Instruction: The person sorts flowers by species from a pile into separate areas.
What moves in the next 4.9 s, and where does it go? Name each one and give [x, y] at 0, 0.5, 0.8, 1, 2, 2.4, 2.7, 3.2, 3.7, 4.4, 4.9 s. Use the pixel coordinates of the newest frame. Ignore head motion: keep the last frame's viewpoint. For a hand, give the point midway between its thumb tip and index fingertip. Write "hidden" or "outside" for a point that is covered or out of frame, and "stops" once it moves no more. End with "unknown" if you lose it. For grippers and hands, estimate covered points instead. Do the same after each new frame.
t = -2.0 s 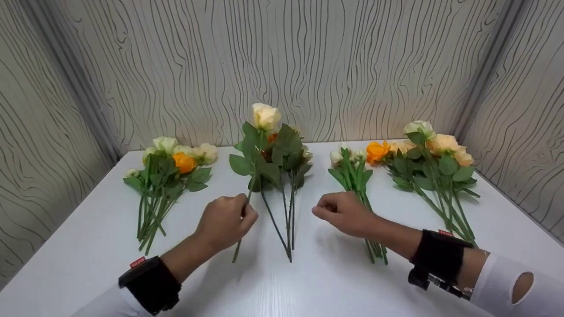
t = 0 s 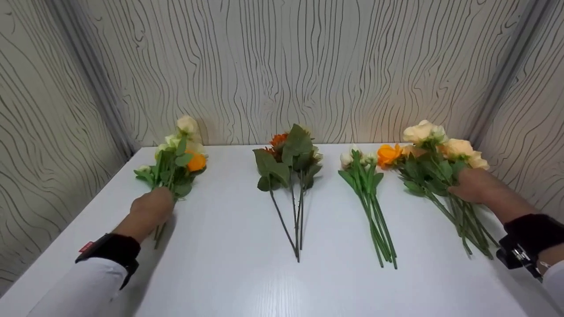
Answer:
large cream-peach rose: [175, 167] [163, 166] [172, 160] [194, 146] [351, 154] [418, 143] [437, 157] [439, 167] stops
white tulip: [153, 185] [153, 185] [153, 185] [153, 185] [153, 185] [153, 185] [153, 185] [147, 183] [220, 154] [310, 181] [336, 173]
left hand: [174, 216] [173, 209] [181, 202] [203, 193] [301, 221] [183, 199] [174, 216] [164, 208] [232, 183] [319, 225] [275, 212]

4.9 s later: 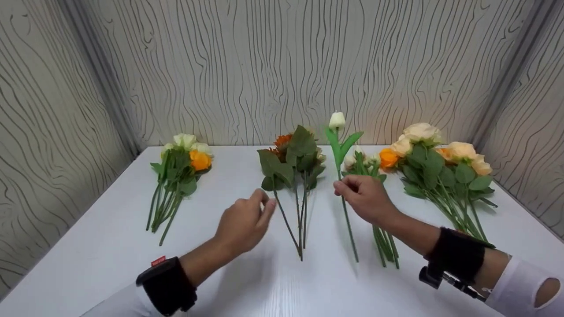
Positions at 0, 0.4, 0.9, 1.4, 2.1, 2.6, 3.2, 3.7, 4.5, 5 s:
white tulip: [340, 173] [375, 169] [369, 186] [351, 187] [344, 190] stops
cream rosebud: hidden hidden hidden [179, 172] [241, 155] [314, 180] [326, 175] [384, 155] [442, 174] [446, 179]
greenish-white rose: [175, 173] [175, 173] [175, 173] [175, 173] [175, 173] [175, 173] [175, 173] [175, 173] [177, 180] [190, 172]
left hand: [279, 211] [194, 202] [178, 222] [190, 205] [240, 205] [310, 243] [297, 228] [214, 203] [188, 227] [195, 211]
right hand: [341, 197] [377, 187] [374, 202] [369, 205] [340, 215] [310, 216] [321, 209] [377, 191] [448, 199] [448, 201]

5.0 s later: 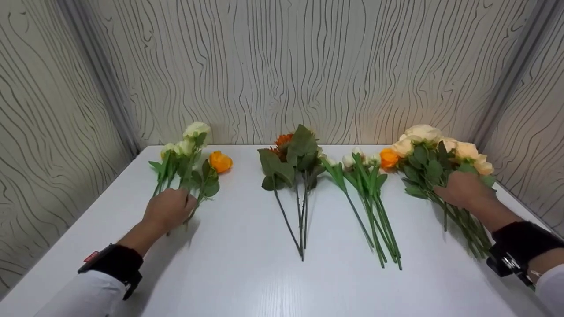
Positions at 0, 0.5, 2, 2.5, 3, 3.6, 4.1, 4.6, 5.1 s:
greenish-white rose: [190, 172] [243, 157] [411, 140] [431, 154] [451, 167] stops
orange rose: [205, 186] [205, 186] [205, 186] [205, 186] [203, 187] [252, 157] [321, 163] [331, 160] [417, 136]
left hand: [195, 211] [245, 213] [203, 204] [189, 222] [199, 225] [248, 210] [315, 234] [306, 227] [210, 201]
right hand: [450, 201] [367, 207] [406, 179] unknown

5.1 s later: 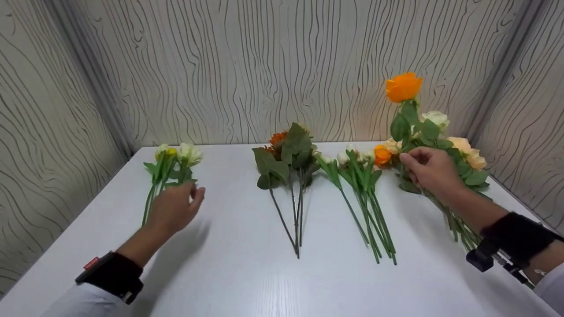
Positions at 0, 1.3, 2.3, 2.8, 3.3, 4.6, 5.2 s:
orange rose: [409, 132] [437, 155] stops
white tulip: [162, 180] [201, 146] [319, 168] [340, 173] [361, 193] stops
greenish-white rose: [179, 180] [179, 180] [179, 180] [179, 180] [179, 184] [292, 164] [319, 170]
left hand: [205, 202] [207, 195] [317, 236] [228, 199] [161, 231] [288, 223] [318, 235]
right hand: [407, 167] [431, 168] [319, 212] [343, 207] [368, 220] [316, 214] [314, 216]

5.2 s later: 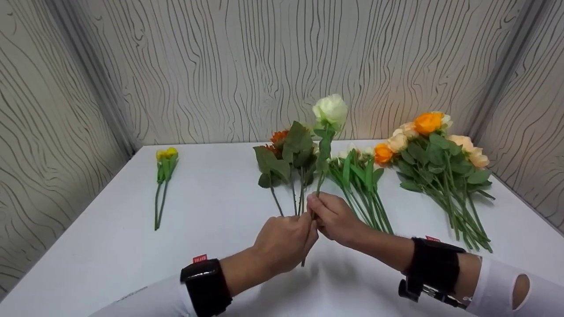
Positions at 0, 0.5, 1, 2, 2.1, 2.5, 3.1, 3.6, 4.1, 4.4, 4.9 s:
greenish-white rose: [321, 169] [374, 149] [454, 153] [459, 168] stops
yellow tulip: [167, 181] [167, 181] [167, 181] [179, 175] [187, 169] [236, 153] [296, 150] [350, 156] [368, 184] [367, 178] [367, 178]
yellow-and-white tulip: [160, 182] [160, 182] [160, 182] [175, 177] [183, 170] [231, 156] [285, 151] [256, 143] [256, 143] [273, 145] [318, 152]
left hand: [320, 234] [260, 218] [171, 217] [188, 203] [196, 201] [242, 203] [290, 212] [261, 209] [259, 210] [276, 211] [318, 226]
right hand: [315, 215] [369, 191] [452, 188] [433, 185] [413, 186] [318, 202] [299, 187] [356, 193] [381, 210] [357, 201] [317, 196]

